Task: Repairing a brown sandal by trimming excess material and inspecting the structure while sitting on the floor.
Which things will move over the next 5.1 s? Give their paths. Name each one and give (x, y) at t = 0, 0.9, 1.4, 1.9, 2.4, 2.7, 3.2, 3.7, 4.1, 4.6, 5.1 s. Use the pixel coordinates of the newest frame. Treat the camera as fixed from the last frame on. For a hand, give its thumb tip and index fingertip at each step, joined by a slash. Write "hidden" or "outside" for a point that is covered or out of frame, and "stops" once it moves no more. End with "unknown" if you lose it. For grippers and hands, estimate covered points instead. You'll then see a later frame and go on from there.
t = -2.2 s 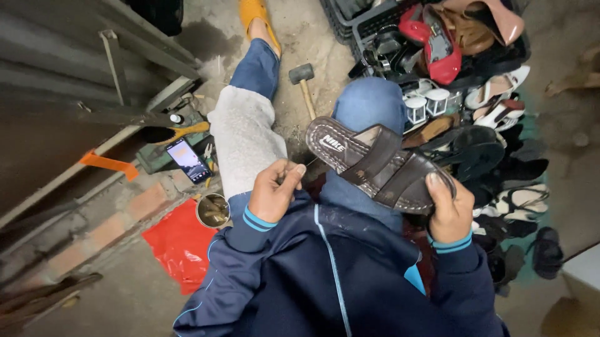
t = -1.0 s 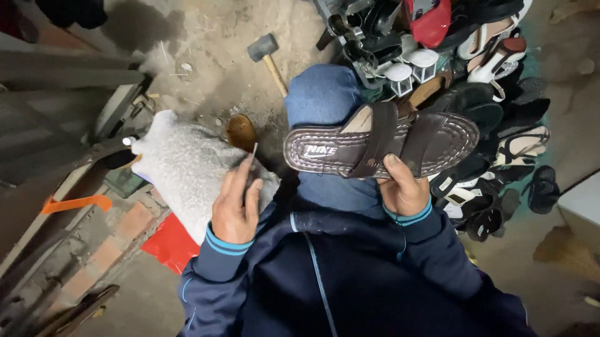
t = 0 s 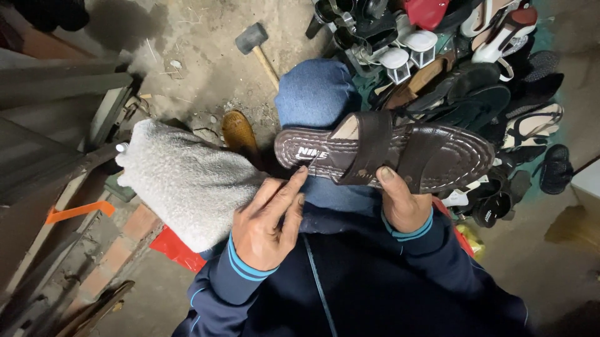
brown Nike sandal: (384, 153) (322, 215) (320, 203) (270, 223) (266, 228) (263, 224) (267, 223) (268, 211) (267, 211) (285, 203) (298, 196)
stitching awl: (296, 180) (276, 178) (262, 184) (250, 190) (238, 195) (237, 191) (241, 190) (244, 183) (235, 195) (215, 209) (226, 204)
left hand: (295, 195)/(308, 171) (288, 184)/(281, 203) (299, 179)/(288, 193) (253, 198)/(257, 185) (240, 197)/(244, 192) (239, 191)/(244, 193) (243, 189)/(246, 191) (249, 178)/(243, 185) (258, 193)/(228, 195) (242, 211)/(217, 220) (232, 203)/(242, 219)
right hand: (384, 162)/(412, 127) (325, 239)/(325, 190) (342, 232)/(333, 190) (306, 229)/(279, 216) (273, 189)/(266, 170) (293, 205)/(294, 207) (280, 182)/(269, 175) (275, 177)/(241, 158) (277, 180)/(236, 174) (308, 198)/(291, 196) (336, 251)/(335, 207)

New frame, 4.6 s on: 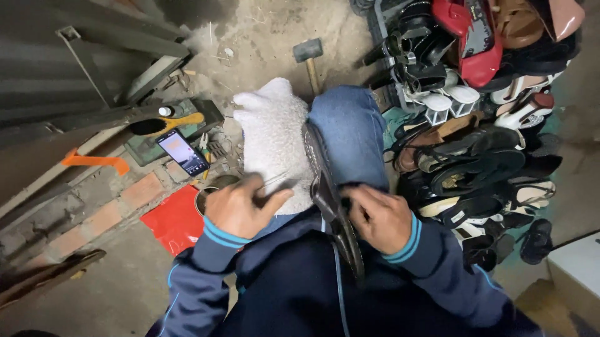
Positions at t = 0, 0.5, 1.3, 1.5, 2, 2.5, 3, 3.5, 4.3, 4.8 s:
brown Nike sandal: (331, 198) (347, 195) (372, 185) (370, 185) (361, 184) (327, 207) (315, 202) (329, 201) (357, 194) (395, 171)
stitching awl: (262, 188) (280, 184) (315, 177) (311, 184) (303, 166) (290, 181) (283, 189) (304, 186) (320, 182) (316, 183)
left hand: (290, 195)/(260, 199) (288, 185)/(288, 203) (329, 167)/(323, 170) (335, 180)/(335, 183) (316, 162)/(305, 154) (301, 178)/(304, 175) (297, 180)/(287, 191) (315, 179)/(301, 198) (335, 172)/(326, 199) (334, 177)/(332, 199)
right hand: (354, 199)/(340, 193) (374, 253)/(379, 213) (419, 223)/(408, 197) (417, 226)/(407, 199) (409, 219)/(395, 192) (348, 287)/(350, 217) (469, 217)/(444, 232) (347, 283)/(371, 192) (378, 232)/(380, 222) (446, 186)/(441, 168)

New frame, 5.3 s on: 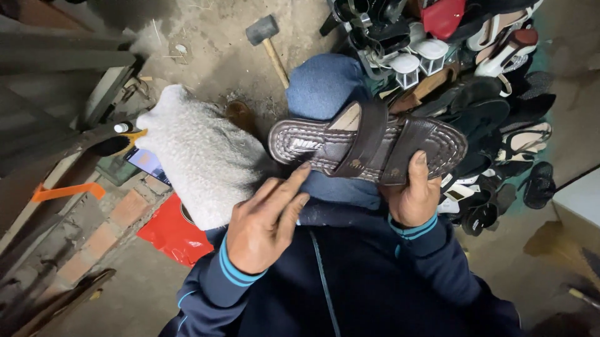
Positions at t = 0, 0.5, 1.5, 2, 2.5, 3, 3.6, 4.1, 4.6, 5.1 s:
brown Nike sandal: (369, 147) (373, 148) (330, 190) (326, 187) (327, 187) (327, 189) (276, 201) (270, 211) (283, 201) (281, 204)
stitching awl: (295, 178) (304, 175) (287, 176) (286, 173) (288, 177) (280, 180) hidden hidden (260, 175) (259, 176)
left hand: (302, 196)/(311, 171) (308, 189)/(321, 166) (288, 184)/(300, 162) (294, 172)/(310, 156) (294, 176)/(305, 157) (295, 173)/(308, 168) (254, 179)/(247, 182) (245, 179)/(254, 181) (262, 176)/(261, 185) (261, 174)/(260, 186)
right hand: (424, 153)/(415, 131) (422, 152)/(419, 131) (330, 204)/(342, 180) (345, 201)/(340, 168) (341, 205)/(346, 169) (342, 207)/(345, 172) (293, 218)/(290, 181) (342, 156)/(346, 134) (312, 212)/(313, 212) (294, 170)/(286, 160)

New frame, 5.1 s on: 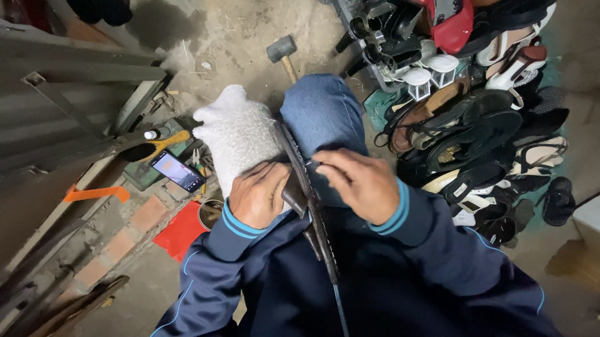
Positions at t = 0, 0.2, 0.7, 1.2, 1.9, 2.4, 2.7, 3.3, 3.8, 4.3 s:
brown Nike sandal: (306, 200) (306, 202) (306, 199) (306, 195) (311, 199) (304, 203) (312, 193) (324, 194) (357, 168) (361, 167)
stitching awl: (286, 173) (285, 175) (286, 173) (287, 171) (279, 179) (239, 210) (245, 199) (257, 198) (289, 188) (303, 179)
left hand: (288, 171)/(286, 183) (288, 172)/(290, 182) (291, 170)/(292, 179) (293, 168)/(291, 177) (296, 181)/(274, 188) (266, 207)/(239, 220) (267, 198)/(244, 212) (256, 184)/(278, 206) (309, 179)/(305, 174) (315, 177)/(320, 184)
right hand: (320, 166)/(313, 157) (374, 130)/(376, 112) (354, 188)/(344, 191) (320, 169)/(308, 150) (326, 175)/(289, 161) (318, 184)/(278, 173) (338, 192)/(324, 173) (351, 252)/(356, 207) (414, 191)/(404, 171) (423, 191)/(414, 171)

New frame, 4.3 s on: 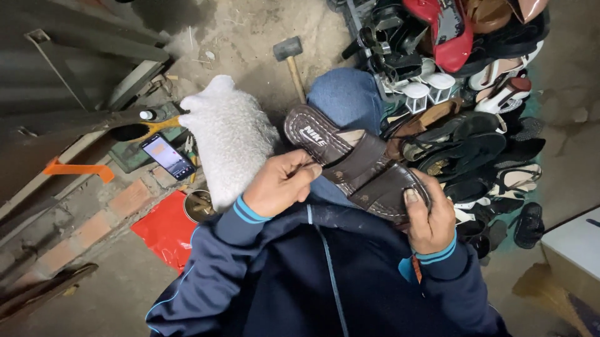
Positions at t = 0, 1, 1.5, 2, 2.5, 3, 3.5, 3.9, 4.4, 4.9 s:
brown Nike sandal: (358, 165) (312, 186) (306, 189) (316, 189) (327, 188) (360, 171) (377, 157) (382, 148) stops
stitching awl: (302, 170) (285, 167) (276, 177) (288, 180) (299, 175) (320, 162) (274, 163) (300, 157) (329, 156) (332, 157)
left hand: (315, 169)/(318, 176) (287, 169)/(290, 159) (280, 175)/(277, 183) (297, 175)/(284, 188) (307, 169)/(301, 191) (331, 152)/(332, 180) (291, 157)/(283, 152) (309, 174)/(319, 146) (332, 169)/(345, 148) (334, 170)/(350, 149)
right hand: (416, 193)/(409, 173) (350, 245)/(343, 198) (473, 206)/(462, 202) (338, 272)/(352, 182) (347, 261)/(383, 246) (408, 200)/(404, 178) (434, 166)/(420, 175) (444, 147)/(431, 157) stops

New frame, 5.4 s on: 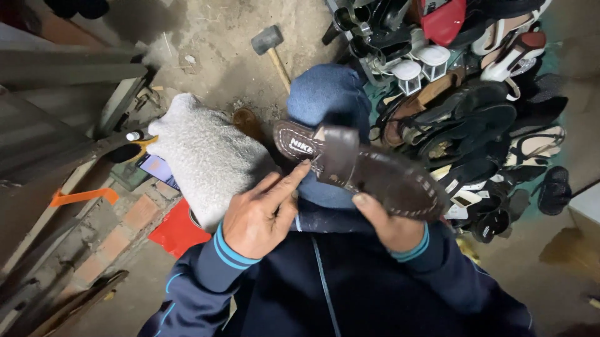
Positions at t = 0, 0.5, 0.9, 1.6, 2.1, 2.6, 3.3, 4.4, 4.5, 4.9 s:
brown Nike sandal: (359, 170) (322, 191) (324, 188) (322, 199) (361, 227) (361, 243) (355, 298) (281, 176) (278, 179) (274, 184)
stitching awl: (296, 174) (286, 177) (290, 178) (286, 193) (321, 221) (319, 234) (302, 300) (248, 165) stops
left hand: (290, 192)/(309, 168) (286, 184)/(300, 168) (293, 182)/(300, 170) (301, 181)/(290, 198) (331, 227)/(335, 206) (329, 236)/(336, 229) (313, 305)/(319, 289) (264, 151)/(266, 161) (260, 153)/(261, 166) (254, 159)/(260, 169)
right hand: (361, 191)/(371, 168) (332, 208)/(335, 174) (338, 205)/(338, 171) (340, 223)/(338, 183) (369, 240)/(382, 224) (369, 256)/(381, 241) (357, 317)/(381, 300) (313, 221)/(293, 174) (341, 160)/(344, 139) (294, 166)/(288, 160)

